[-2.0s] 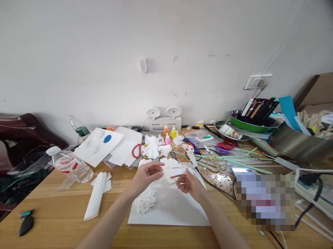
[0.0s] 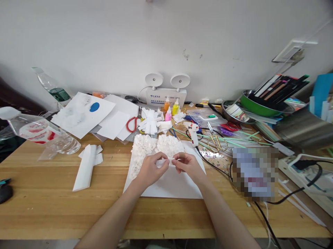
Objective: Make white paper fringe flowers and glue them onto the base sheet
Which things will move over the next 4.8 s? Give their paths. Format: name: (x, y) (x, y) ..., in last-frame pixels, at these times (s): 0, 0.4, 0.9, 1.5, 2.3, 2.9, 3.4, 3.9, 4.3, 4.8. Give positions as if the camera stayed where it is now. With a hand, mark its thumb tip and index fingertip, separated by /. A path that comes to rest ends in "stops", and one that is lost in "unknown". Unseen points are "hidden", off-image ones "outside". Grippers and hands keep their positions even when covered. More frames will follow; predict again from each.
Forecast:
left hand: (167, 160)/(168, 163) (166, 160)/(168, 163) (167, 159)/(170, 161) (167, 159)/(171, 159) (169, 161)/(172, 161) (169, 159)/(173, 160) (169, 163)/(171, 153) (167, 161)/(170, 163) stops

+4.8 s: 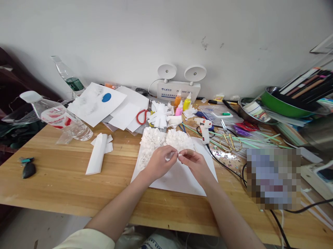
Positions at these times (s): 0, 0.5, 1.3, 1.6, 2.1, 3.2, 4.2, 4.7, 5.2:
left hand: (177, 154)/(178, 157) (177, 154)/(181, 156) (175, 157)/(183, 148) (176, 159)/(183, 149) (181, 157)/(180, 157) stops
right hand: (180, 157)/(180, 157) (179, 155)/(179, 155) (180, 155)/(180, 148) (179, 157)/(179, 152) (180, 158)/(182, 153) (180, 157)/(181, 158) stops

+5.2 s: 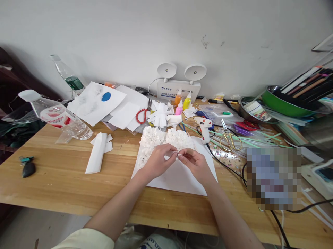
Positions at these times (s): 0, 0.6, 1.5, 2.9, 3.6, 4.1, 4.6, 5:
left hand: (177, 153)/(178, 155) (173, 152)/(174, 154) (176, 154)/(178, 154) (176, 154)/(181, 154) (177, 154)/(183, 151) (176, 154)/(182, 150) (177, 155)/(181, 147) (178, 156)/(180, 147)

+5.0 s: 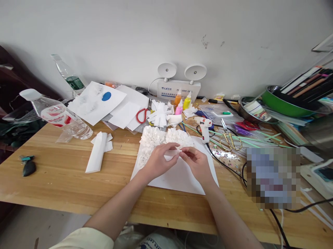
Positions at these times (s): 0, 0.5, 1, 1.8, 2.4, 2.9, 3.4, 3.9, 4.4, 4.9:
left hand: (178, 155)/(180, 147) (179, 156)/(181, 147) (176, 154)/(176, 154) (176, 153)/(177, 154) (176, 153)/(179, 154) (176, 154)/(180, 154) (175, 156)/(181, 148) (176, 154)/(178, 151) (176, 153)/(179, 155) (176, 152)/(181, 151)

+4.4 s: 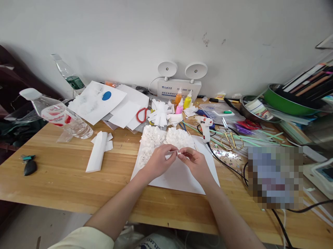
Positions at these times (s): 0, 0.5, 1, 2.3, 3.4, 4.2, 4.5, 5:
left hand: (176, 153)/(179, 154) (176, 152)/(181, 150) (176, 152)/(181, 151) (174, 151)/(178, 152) (177, 152)/(180, 153) (177, 152)/(182, 147) (176, 153)/(182, 145) (176, 151)/(178, 153)

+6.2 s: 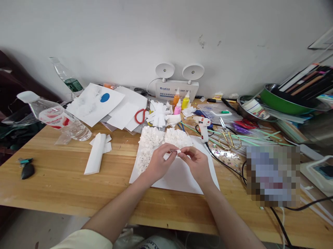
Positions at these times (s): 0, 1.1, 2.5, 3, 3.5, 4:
small white paper fringe strip: (178, 151) (179, 151) (179, 151) (180, 151) (179, 151) (185, 150)
left hand: (176, 152)/(181, 153) (176, 150)/(177, 152) (176, 152)/(178, 150) (177, 152)/(180, 152) (177, 154)/(181, 147) (184, 159)/(184, 154)
right hand: (180, 153)/(181, 153) (179, 154)/(179, 152) (179, 154)/(182, 151) (180, 153)/(183, 151) (180, 153)/(179, 150) (186, 150)/(184, 149)

